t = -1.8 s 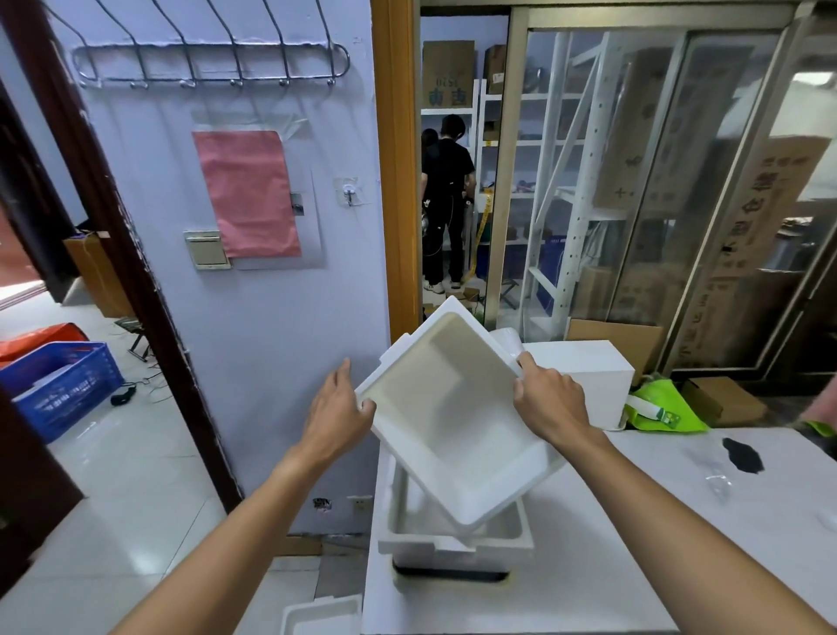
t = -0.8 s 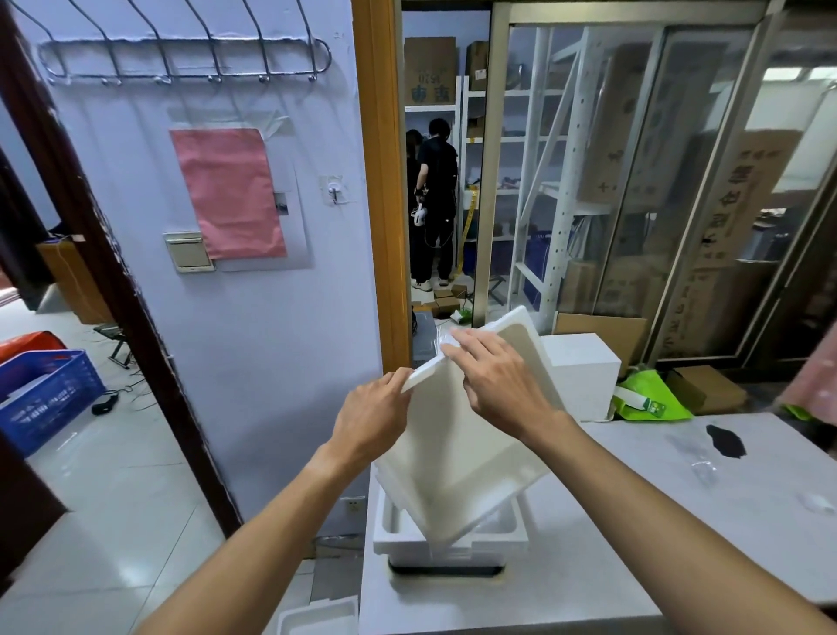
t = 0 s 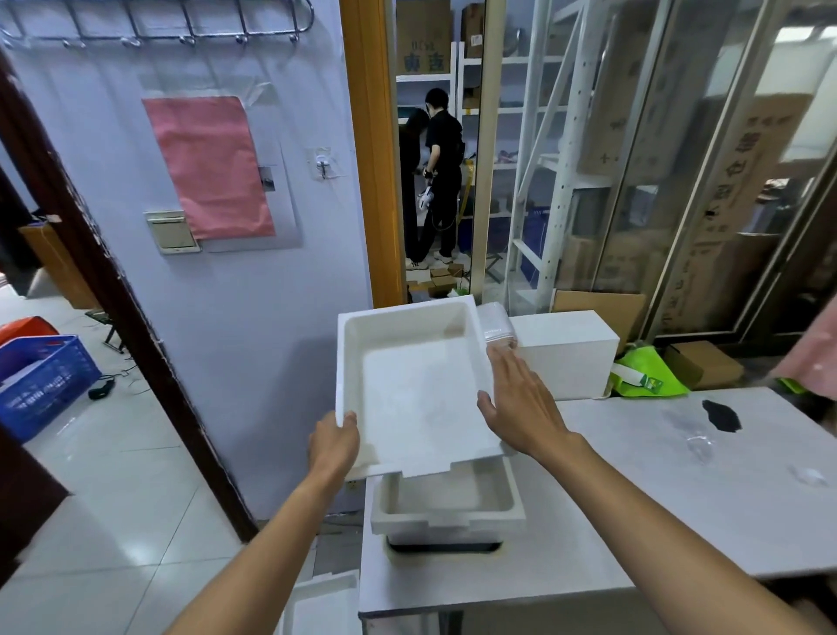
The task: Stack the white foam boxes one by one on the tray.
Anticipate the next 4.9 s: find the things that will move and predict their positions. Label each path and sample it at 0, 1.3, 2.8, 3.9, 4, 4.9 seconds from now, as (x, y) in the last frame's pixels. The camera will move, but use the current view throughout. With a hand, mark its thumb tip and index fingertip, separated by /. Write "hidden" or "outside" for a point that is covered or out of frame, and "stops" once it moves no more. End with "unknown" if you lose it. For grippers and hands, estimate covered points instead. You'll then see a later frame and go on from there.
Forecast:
white square foam box: (416, 389) (444, 459) (441, 449) (441, 456) (442, 457) (442, 463)
left hand: (346, 412)/(346, 415) (378, 471)/(376, 483) (378, 454)/(371, 442) (379, 479)/(373, 455) (379, 484)/(372, 459) (384, 502)/(375, 475)
right hand: (483, 392)/(493, 349) (518, 462)/(527, 448) (515, 449)/(514, 437) (511, 475)/(511, 459) (511, 481)/(510, 461) (518, 487)/(515, 465)

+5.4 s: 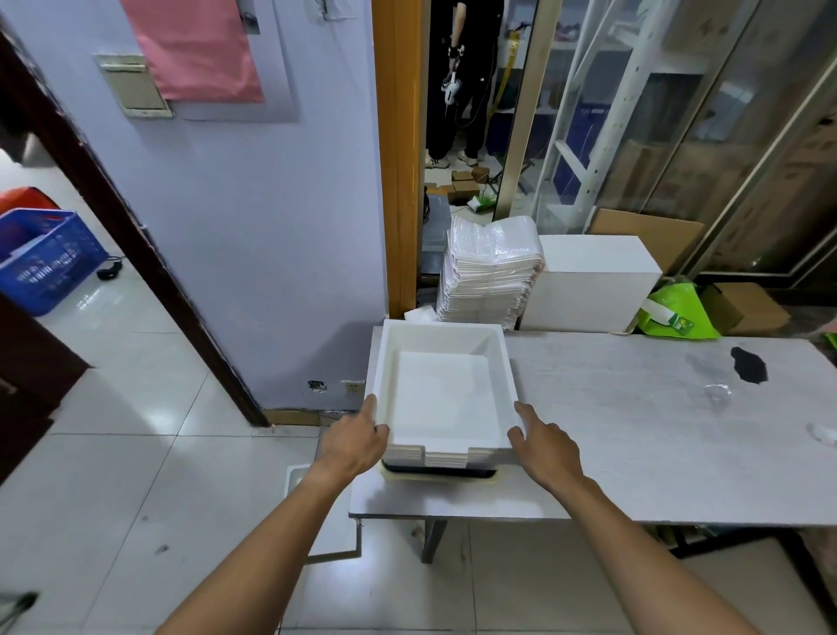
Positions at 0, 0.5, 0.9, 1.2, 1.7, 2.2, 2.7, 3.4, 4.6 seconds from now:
left hand: (375, 425)/(369, 402) (376, 420)/(372, 398) (400, 365)/(389, 340) (404, 367)/(388, 340) (406, 387)/(384, 359) (403, 401)/(383, 368) (417, 434)/(382, 393) (389, 423)/(370, 400) (240, 503)/(243, 502)
right hand: (519, 425)/(521, 401) (519, 421)/(520, 397) (487, 365)/(500, 345) (481, 365)/(493, 345) (498, 380)/(512, 363) (494, 394)/(511, 369) (469, 427)/(499, 399) (441, 422)/(458, 398) (278, 517)/(290, 508)

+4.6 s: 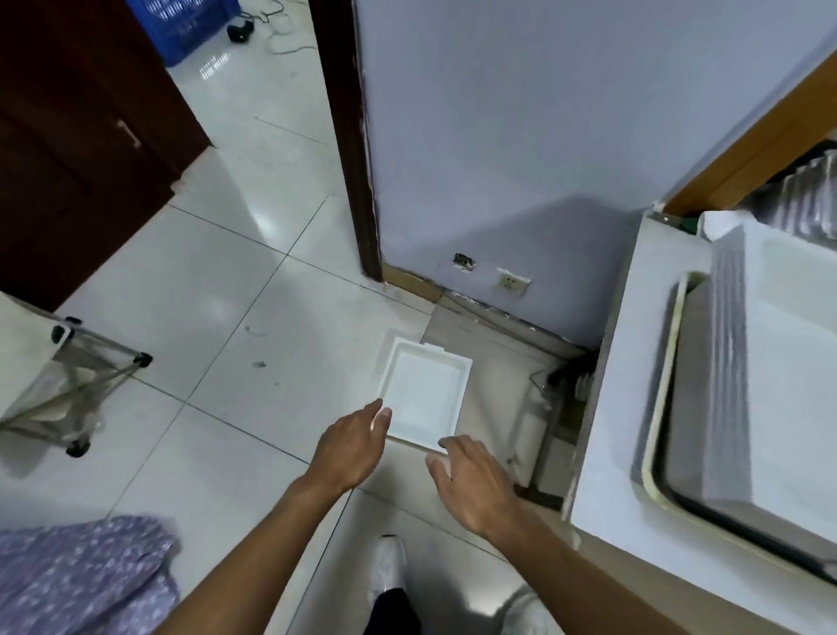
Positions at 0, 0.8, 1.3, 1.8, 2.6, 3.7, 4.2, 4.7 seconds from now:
white square foam box: (424, 393) (424, 393) (417, 392) (413, 400) (401, 364) (785, 186) outside outside
left hand: (384, 410)/(379, 399) (362, 417)/(351, 405) (372, 425)/(364, 413) (365, 423)/(361, 426) (334, 412)/(320, 415) (577, 326)/(546, 343) outside outside
right hand: (433, 454)/(441, 438) (443, 438)/(450, 442) (436, 438)/(454, 438) (447, 439)/(449, 431) (470, 417)/(468, 400) outside outside outside

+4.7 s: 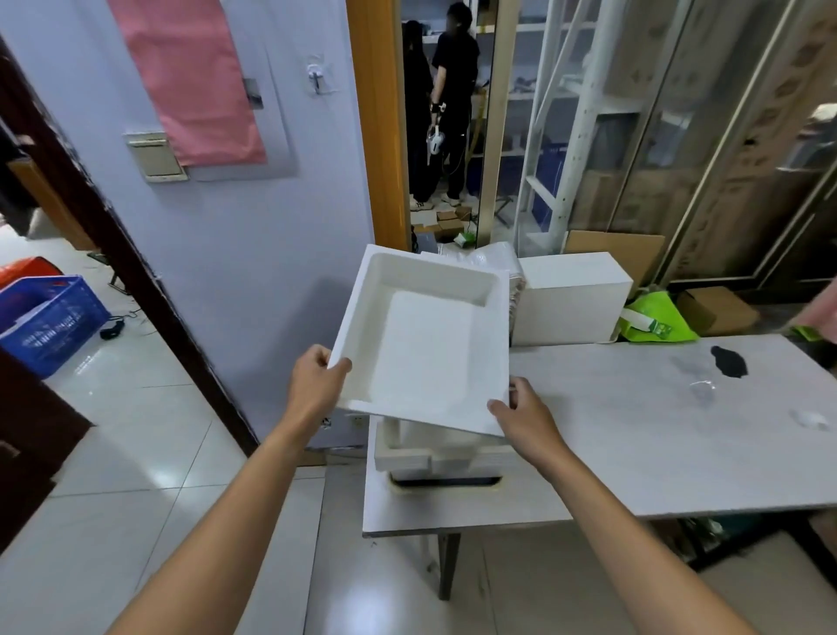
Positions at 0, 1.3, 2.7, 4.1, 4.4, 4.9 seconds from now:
white square foam box: (424, 342) (436, 321) (426, 328) (448, 381) stops
left hand: (346, 362)/(332, 370) (358, 285)/(355, 250) (351, 340)/(343, 358) (395, 385)/(391, 394) (391, 401)/(386, 407) (397, 406)/(380, 388)
right hand: (494, 398)/(495, 384) (497, 266)/(473, 254) (500, 342)/(504, 332) (518, 382)/(513, 374) (517, 388)/(510, 392) (513, 400)/(511, 403)

